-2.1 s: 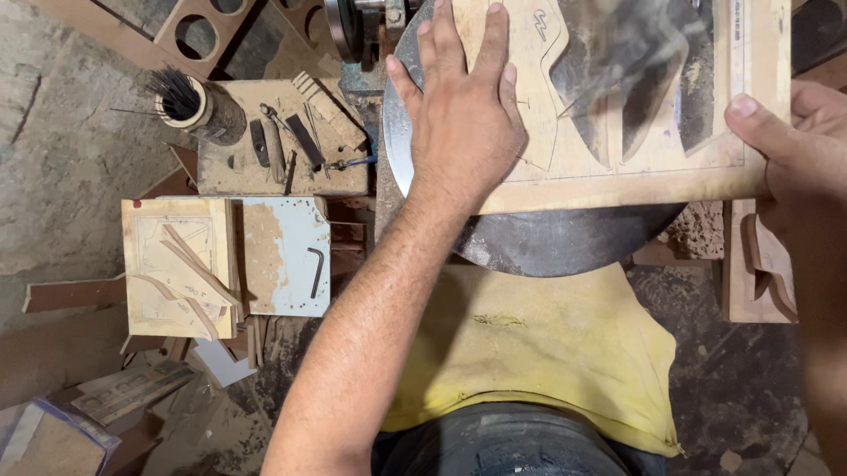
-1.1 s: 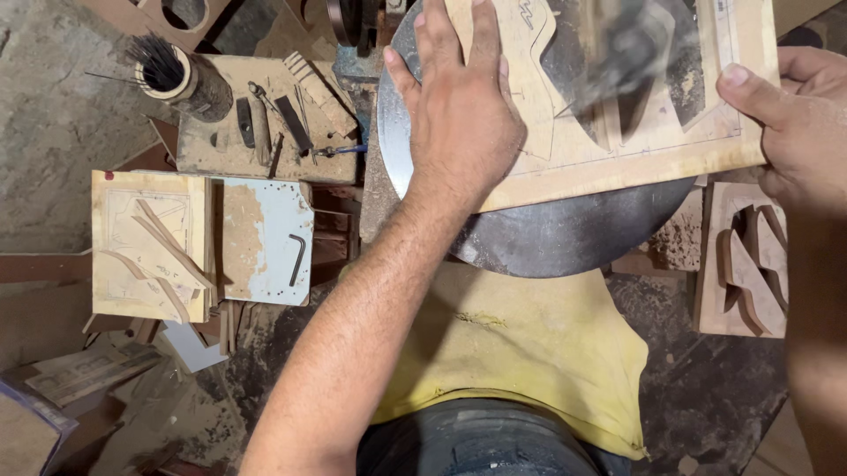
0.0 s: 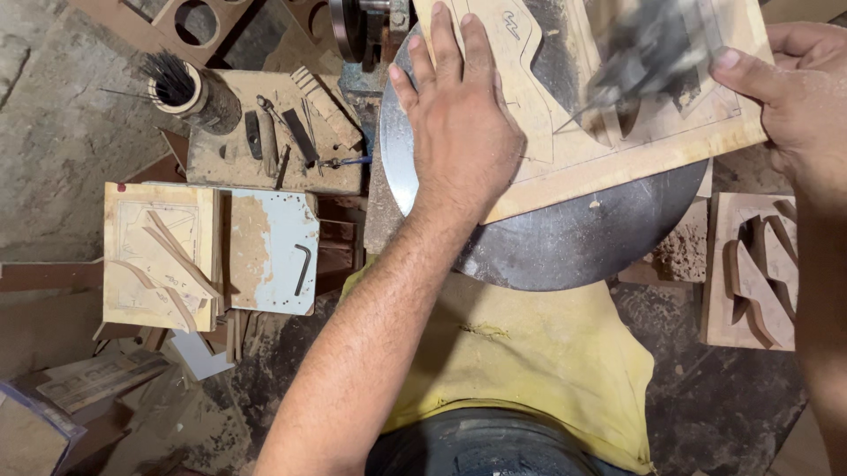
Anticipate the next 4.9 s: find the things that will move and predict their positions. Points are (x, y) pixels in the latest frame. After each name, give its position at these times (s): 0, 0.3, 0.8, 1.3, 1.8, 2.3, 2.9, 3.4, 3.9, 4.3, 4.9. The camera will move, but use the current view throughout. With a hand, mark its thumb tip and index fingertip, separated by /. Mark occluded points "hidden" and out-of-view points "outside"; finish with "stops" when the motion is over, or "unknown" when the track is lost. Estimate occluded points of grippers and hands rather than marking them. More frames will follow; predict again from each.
wooden fretwork panel: (589, 61) (586, 60) (585, 65) (582, 67) (579, 64) (576, 54) (588, 55) (584, 54) (540, 53) (435, 107) (432, 131)
left hand: (483, 97)/(462, 20) (481, 97)/(461, 17) (484, 91)/(461, 18) (479, 94)/(462, 14) (479, 89)/(459, 11) (479, 88)/(460, 4) (482, 116)/(505, 9) (509, 89)/(545, 57) (494, 110)/(508, 74) (504, 219)/(460, 145) (528, 266)/(501, 175)
right hand: (720, 50)/(725, 39) (718, 52)/(724, 42) (716, 54)/(715, 52) (716, 51)/(712, 47) (714, 48)/(714, 37) (746, 25)/(752, 11) (504, 197)/(627, 134) (504, 208)/(620, 135) (524, 220)/(594, 118) (576, 181)/(578, 133) (605, 160)/(570, 119)

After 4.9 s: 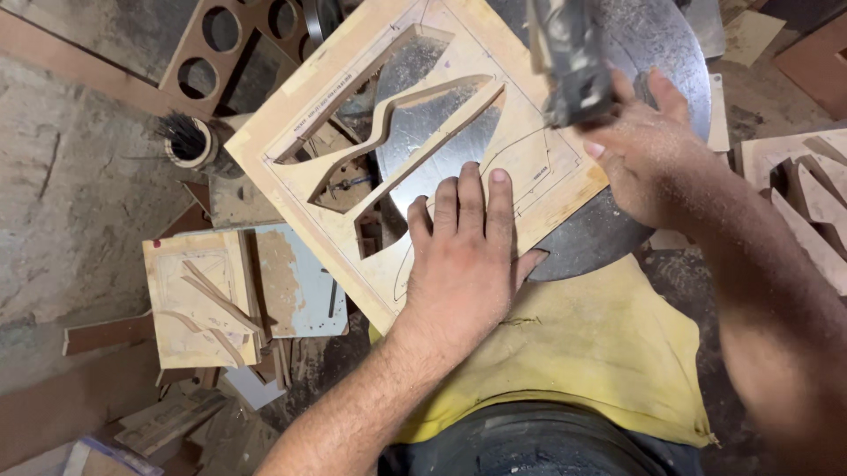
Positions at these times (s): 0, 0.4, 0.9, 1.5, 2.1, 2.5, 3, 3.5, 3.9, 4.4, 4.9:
left hand: (541, 258)/(496, 173) (539, 250)/(495, 168) (540, 250)/(496, 167) (541, 243)/(493, 161) (544, 238)/(496, 159) (547, 237)/(499, 156) (546, 235)/(499, 155) (547, 243)/(502, 163) (550, 243)/(502, 162) (548, 239)/(500, 159) (547, 237)/(500, 154)
right hand: (603, 137)/(559, 104) (608, 139)/(577, 121) (606, 141)/(574, 116) (606, 135)/(563, 94) (607, 124)/(559, 72) (613, 128)/(563, 75) (603, 120)/(561, 73) (602, 123)/(567, 83) (603, 120)/(569, 79) (594, 116)/(556, 87) (609, 124)/(587, 90)

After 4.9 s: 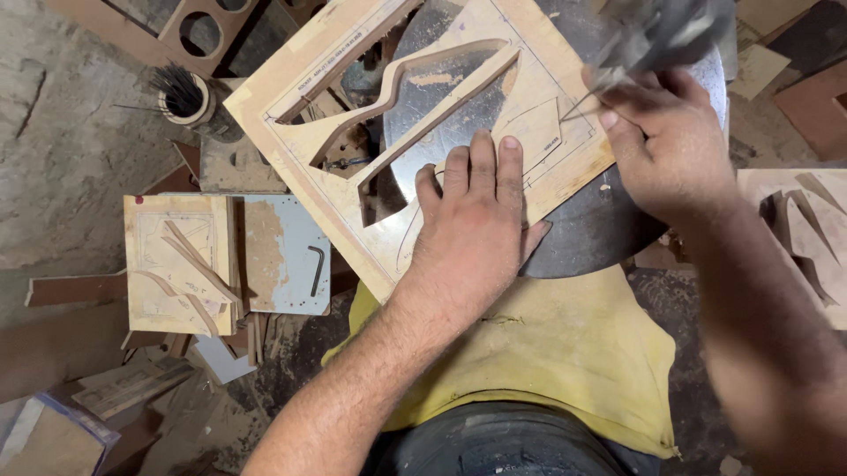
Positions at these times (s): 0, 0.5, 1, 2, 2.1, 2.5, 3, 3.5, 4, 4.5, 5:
wooden fretwork panel: (423, 112) (419, 112) (412, 116) (419, 107) (439, 99) (431, 132) (388, 166) (398, 126) (456, 70) (503, 63) (534, 43)
pointed wooden cut-out piece: hidden (509, 148) (470, 175) (302, 244) (271, 249) (245, 289) (217, 282) (169, 303) stops
left hand: (541, 230)/(505, 141) (524, 252)/(466, 153) (366, 255)/(372, 273) (295, 280)/(270, 261) (268, 298)/(250, 295) (264, 317)/(258, 319) (242, 294)/(228, 296) (170, 327)/(143, 323) (506, 203)/(487, 146) (502, 205)/(498, 151) (526, 195)/(514, 99)
right hand: (615, 126)/(597, 90) (544, 178)/(583, 104) (543, 218)/(572, 108) (567, 195)/(592, 124) (575, 197)/(594, 118) (443, 261)/(447, 182) (377, 341)/(354, 264) (506, 218)/(534, 144) (524, 209)/(615, 133) (617, 202)/(646, 114) (559, 193)/(619, 96)

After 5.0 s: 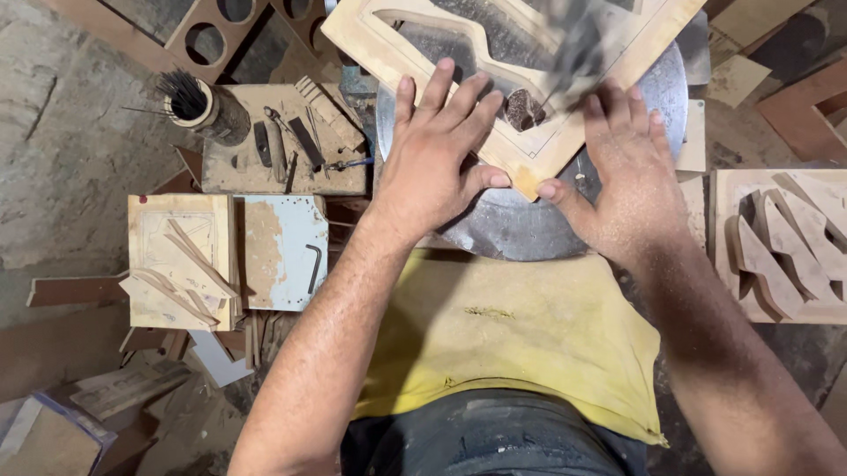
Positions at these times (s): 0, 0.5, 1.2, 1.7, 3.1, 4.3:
wooden fretwork panel: (516, 46) (515, 52) (517, 63) (511, 57) (445, 54) (427, 59)
left hand: (510, 187)/(499, 98) (511, 182)/(505, 97) (512, 178)/(508, 96) (517, 169)/(506, 92) (539, 173)/(489, 116) (535, 175)/(489, 114)
right hand: (542, 187)/(595, 96) (538, 199)/(585, 104) (550, 191)/(591, 88) (553, 181)/(575, 94) (573, 167)/(563, 86) (574, 161)/(570, 114)

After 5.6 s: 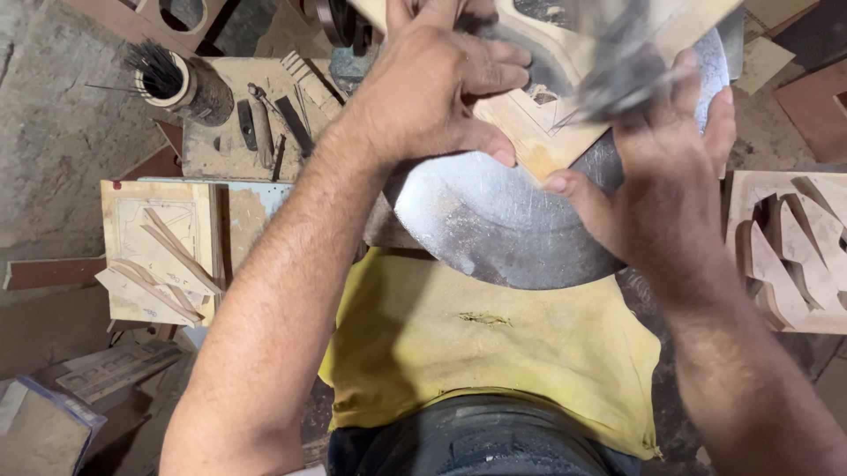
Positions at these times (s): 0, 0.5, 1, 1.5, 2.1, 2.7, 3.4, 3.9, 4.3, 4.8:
wooden fretwork panel: (549, 33) (672, 47) (674, 40) (680, 36) (548, 16) (499, 34) (525, 67) (527, 59) (527, 63) (542, 36)
left hand: (508, 165)/(525, 77) (506, 121)/(563, 47) (503, 121)/(566, 44) (505, 124)/(565, 49) (516, 166)/(524, 81) (524, 206)/(506, 118) (425, 190)/(413, 126) (516, 249)/(496, 176) (501, 246)/(473, 131) (530, 205)/(505, 85)
right hand: (542, 188)/(589, 98) (515, 177)/(625, 123) (511, 175)/(601, 144) (504, 170)/(595, 137) (546, 195)/(591, 102) (554, 225)/(608, 108) (699, 159)/(730, 76) (548, 213)/(613, 132) (539, 226)/(620, 131) (558, 189)/(643, 79)

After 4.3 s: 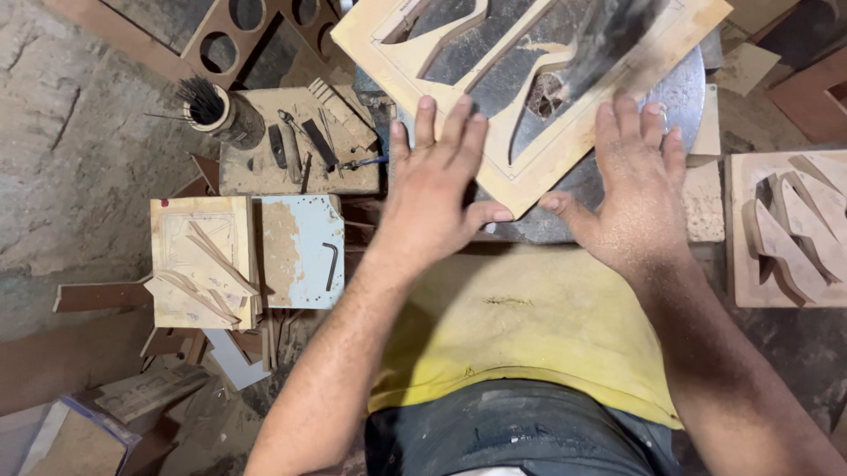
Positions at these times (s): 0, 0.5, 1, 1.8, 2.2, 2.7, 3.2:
wooden fretwork panel: (527, 50) (538, 28) (554, 31) (556, 41) (536, 36) (480, 39) (452, 50)
left hand: (513, 215)/(483, 112) (537, 179)/(508, 73) (545, 164)/(524, 55) (545, 156)/(532, 49) (558, 144)/(515, 44) (540, 149)/(511, 71) (539, 146)/(493, 84)
right hand: (547, 199)/(614, 106) (563, 164)/(630, 59) (559, 165)/(634, 57) (563, 161)/(622, 60) (569, 148)/(606, 42) (588, 148)/(597, 69) (588, 140)/(585, 48)

